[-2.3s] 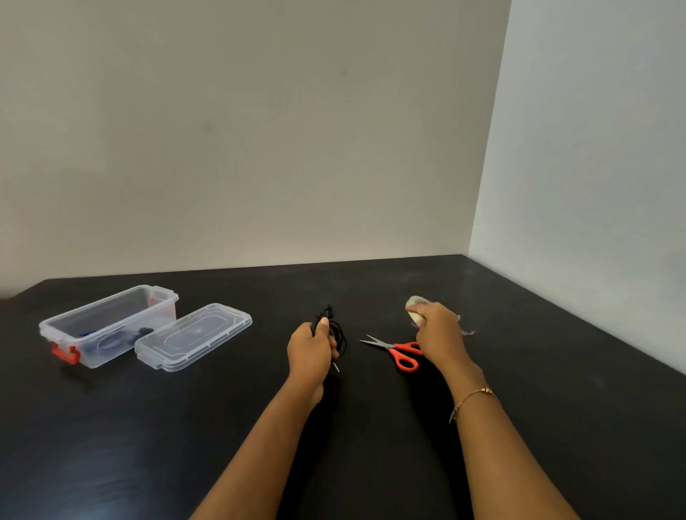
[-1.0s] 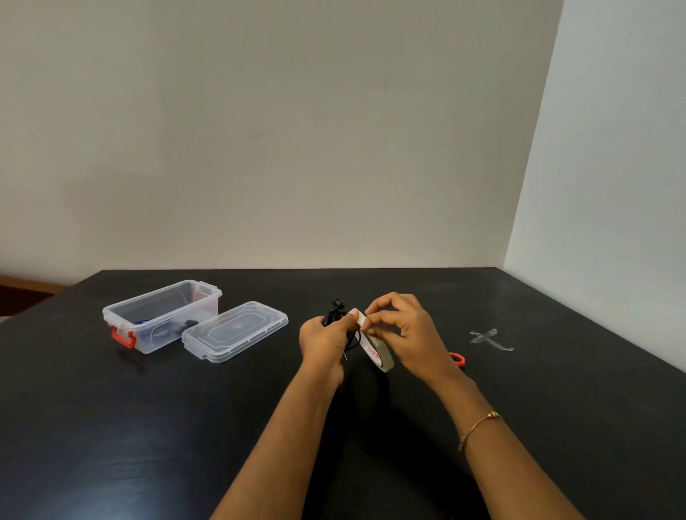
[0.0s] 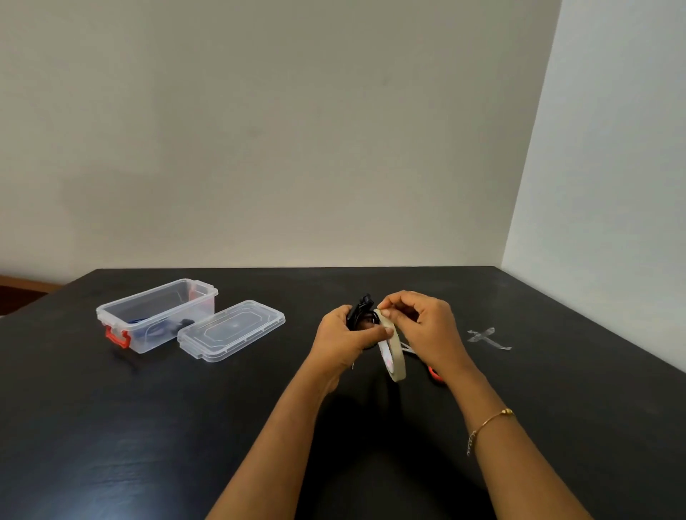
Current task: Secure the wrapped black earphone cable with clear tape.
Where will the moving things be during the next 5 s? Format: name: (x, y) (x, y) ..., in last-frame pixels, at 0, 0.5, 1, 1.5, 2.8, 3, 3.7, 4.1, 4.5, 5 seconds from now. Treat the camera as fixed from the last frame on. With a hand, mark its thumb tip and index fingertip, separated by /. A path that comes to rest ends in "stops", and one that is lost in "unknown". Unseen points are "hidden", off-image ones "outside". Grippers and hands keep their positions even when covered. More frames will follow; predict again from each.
coiled black earphone cable: (361, 314) (379, 343) (350, 316) (397, 311) (372, 310) stops
roll of clear tape: (390, 346) (402, 360) (421, 350) (414, 356) (405, 355) (407, 355) (407, 358) (405, 358) (405, 358) (389, 364)
left hand: (391, 328)/(377, 316) (396, 377)/(396, 356) (350, 299)/(358, 302) (394, 296)/(408, 297) (370, 293)/(381, 303) (368, 291)/(382, 299) (376, 294)/(392, 296) (377, 299)/(390, 301) (388, 302)/(395, 300) (381, 300)/(390, 299)
right hand: (386, 308)/(378, 305) (449, 278)/(442, 276) (452, 270)/(448, 265) (424, 275)/(418, 274) (385, 299)/(380, 282) (390, 296)/(399, 269) (381, 304)/(385, 279) (383, 307)/(386, 284) (384, 302)/(389, 285) (398, 308)/(386, 300)

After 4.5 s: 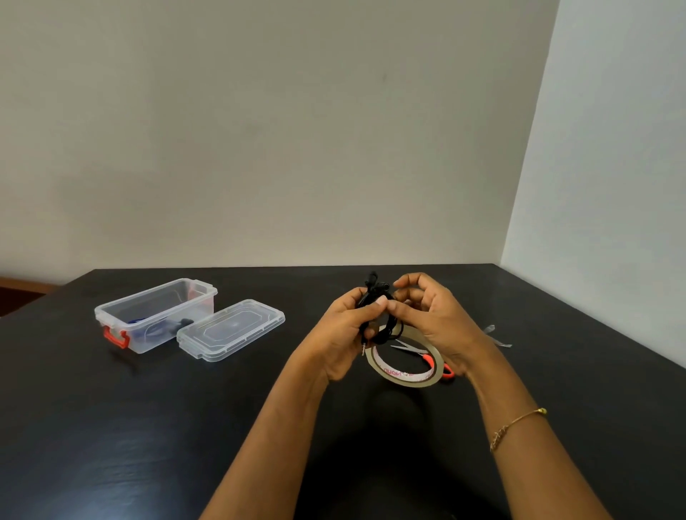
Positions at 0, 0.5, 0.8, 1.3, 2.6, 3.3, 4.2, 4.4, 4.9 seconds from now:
coiled black earphone cable: (378, 308) (375, 307) (368, 307) (366, 303) (365, 304) (345, 306) (333, 311) stops
roll of clear tape: (405, 356) (389, 363) (405, 363) (380, 354) (385, 365) (365, 361) (352, 361) stops
orange-handled scissors: (426, 356) (426, 356) (426, 356) (426, 356) (425, 355) (410, 317) (400, 336) (393, 336) (394, 330)
left hand: (387, 301)/(395, 298) (381, 299)/(389, 297) (373, 295)/(382, 303) (374, 291)/(378, 298) (370, 289)/(373, 299) (350, 292)/(356, 299) (343, 298)/(348, 301) (343, 300)/(348, 297) (345, 299)/(353, 295)
right hand: (384, 300)/(388, 283) (397, 306)/(386, 298) (382, 313)/(380, 303) (376, 302)/(379, 303) (428, 357)/(437, 359) (413, 326)/(402, 317) (390, 352)/(372, 308) (385, 350)/(364, 309) (385, 341)/(367, 303)

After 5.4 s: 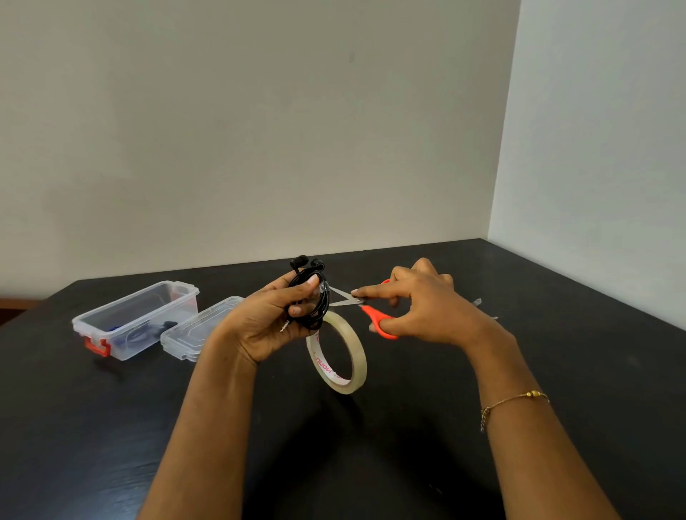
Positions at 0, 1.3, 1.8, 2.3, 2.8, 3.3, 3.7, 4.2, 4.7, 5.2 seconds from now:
coiled black earphone cable: (311, 294) (311, 296) (313, 294) (351, 314) (345, 322) (343, 323) (336, 322) stops
roll of clear tape: (337, 352) (330, 344) (367, 357) (367, 357) (367, 357) (368, 359) (361, 351) (358, 348) (361, 351) (350, 336)
orange-handled scissors: (368, 308) (391, 316) (401, 333) (395, 339) (392, 330) (397, 343) stops
left hand: (318, 282)/(327, 279) (317, 279)/(318, 283) (312, 278)/(323, 275) (355, 302)/(359, 293) (350, 311)/(353, 302) (343, 312)/(343, 301) (336, 311)/(338, 303) (334, 309)/(334, 302) (341, 312)/(342, 303) (332, 308)/(333, 300)
right hand: (363, 315)/(345, 281) (387, 331)/(395, 312) (406, 336)/(400, 324) (409, 339)/(391, 334) (400, 341)/(389, 336) (406, 351)/(391, 342) (396, 332)/(388, 327) (389, 325)/(381, 318) (386, 325)/(381, 324) (380, 299)/(370, 307)

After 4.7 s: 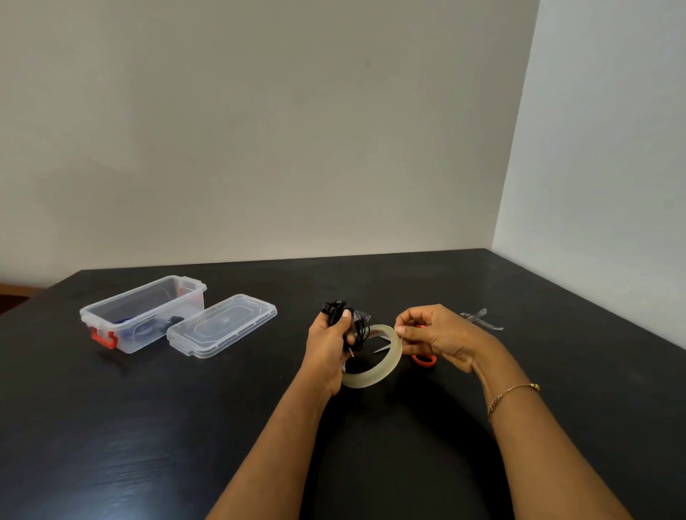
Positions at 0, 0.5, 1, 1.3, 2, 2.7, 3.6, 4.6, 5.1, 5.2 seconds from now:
roll of clear tape: (370, 356) (360, 340) (364, 346) (365, 348) (362, 347) (363, 351) (356, 345) stops
right hand: (394, 331)/(389, 330) (388, 304)/(378, 312) (381, 312)/(370, 312) (380, 315)/(378, 318) (380, 314)/(370, 315) (379, 313)/(375, 319) (376, 310)/(368, 313) (362, 322)/(366, 328) (363, 321)/(367, 319) (362, 321)/(369, 325)

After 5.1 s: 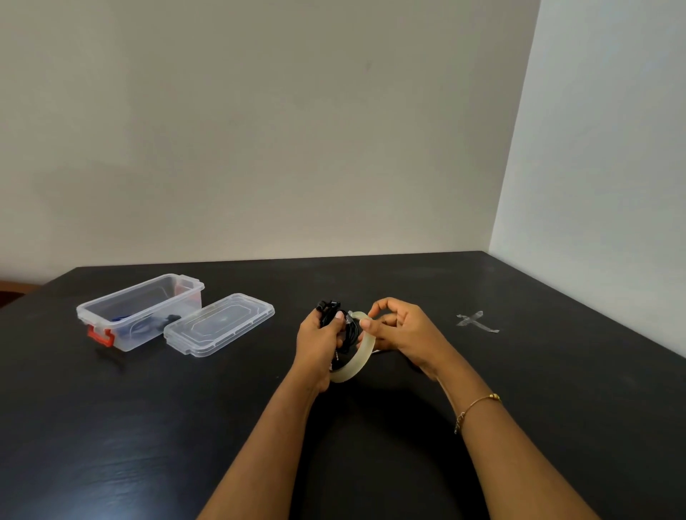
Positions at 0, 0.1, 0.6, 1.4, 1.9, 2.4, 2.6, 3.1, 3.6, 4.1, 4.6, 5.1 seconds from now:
coiled black earphone cable: (341, 325) (339, 325) (341, 326) (334, 325) (335, 323) (336, 324) (332, 323) (346, 307) (352, 305) (358, 308) (360, 304) (358, 302)
roll of clear tape: (352, 346) (350, 345) (354, 346) (351, 343) (353, 342) (354, 345) (351, 341) (410, 318) (473, 330) stops
left hand: (340, 312)/(344, 305) (340, 313)/(344, 306) (341, 315)/(349, 312) (333, 313)/(330, 304) (335, 314)/(333, 305) (334, 313)/(329, 303) (332, 313)/(328, 304) (343, 296)/(346, 291) (355, 294)/(362, 291) (362, 295)/(370, 293) (366, 291)/(373, 285) (364, 289)/(368, 280)
right hand: (361, 322)/(365, 320) (360, 322)/(367, 326) (372, 314)/(365, 316) (380, 309)/(369, 312) (373, 307)/(363, 310) (371, 327)/(358, 328) (376, 327)/(358, 325) (417, 287)/(420, 272) (450, 328)/(454, 311) (373, 292)/(368, 287) (367, 301)/(369, 299) (378, 301)/(369, 293)

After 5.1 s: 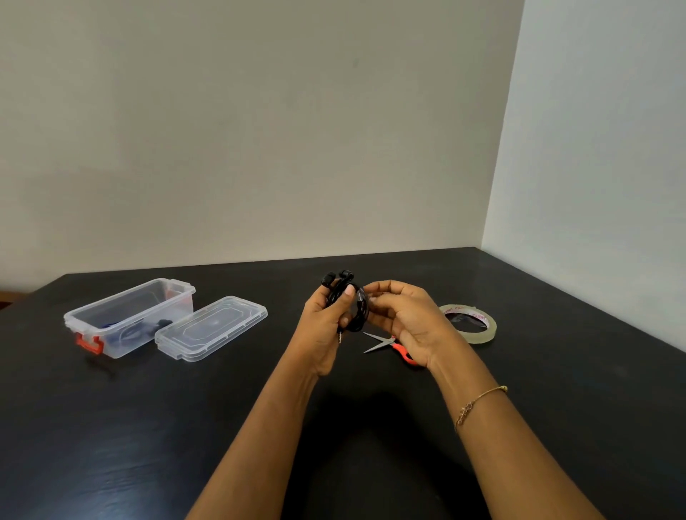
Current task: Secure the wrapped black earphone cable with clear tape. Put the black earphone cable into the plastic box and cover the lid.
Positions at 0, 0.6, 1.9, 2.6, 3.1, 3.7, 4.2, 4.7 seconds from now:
coiled black earphone cable: (349, 301) (351, 309) (348, 305) (353, 309) (340, 299) (316, 301) (198, 288) (121, 306)
left hand: (354, 289)/(359, 279) (359, 297)/(366, 289) (353, 291)/(357, 286) (359, 295)/(366, 295) (339, 284)/(352, 283) (321, 290)/(329, 284) (196, 269)/(211, 271) (107, 304)/(100, 300)
right hand: (370, 299)/(360, 292) (362, 299)/(345, 304) (364, 286)/(358, 288) (370, 304)/(355, 302) (362, 304)/(358, 293) (330, 297)/(332, 284) (202, 278)/(212, 268) (137, 293)/(134, 296)

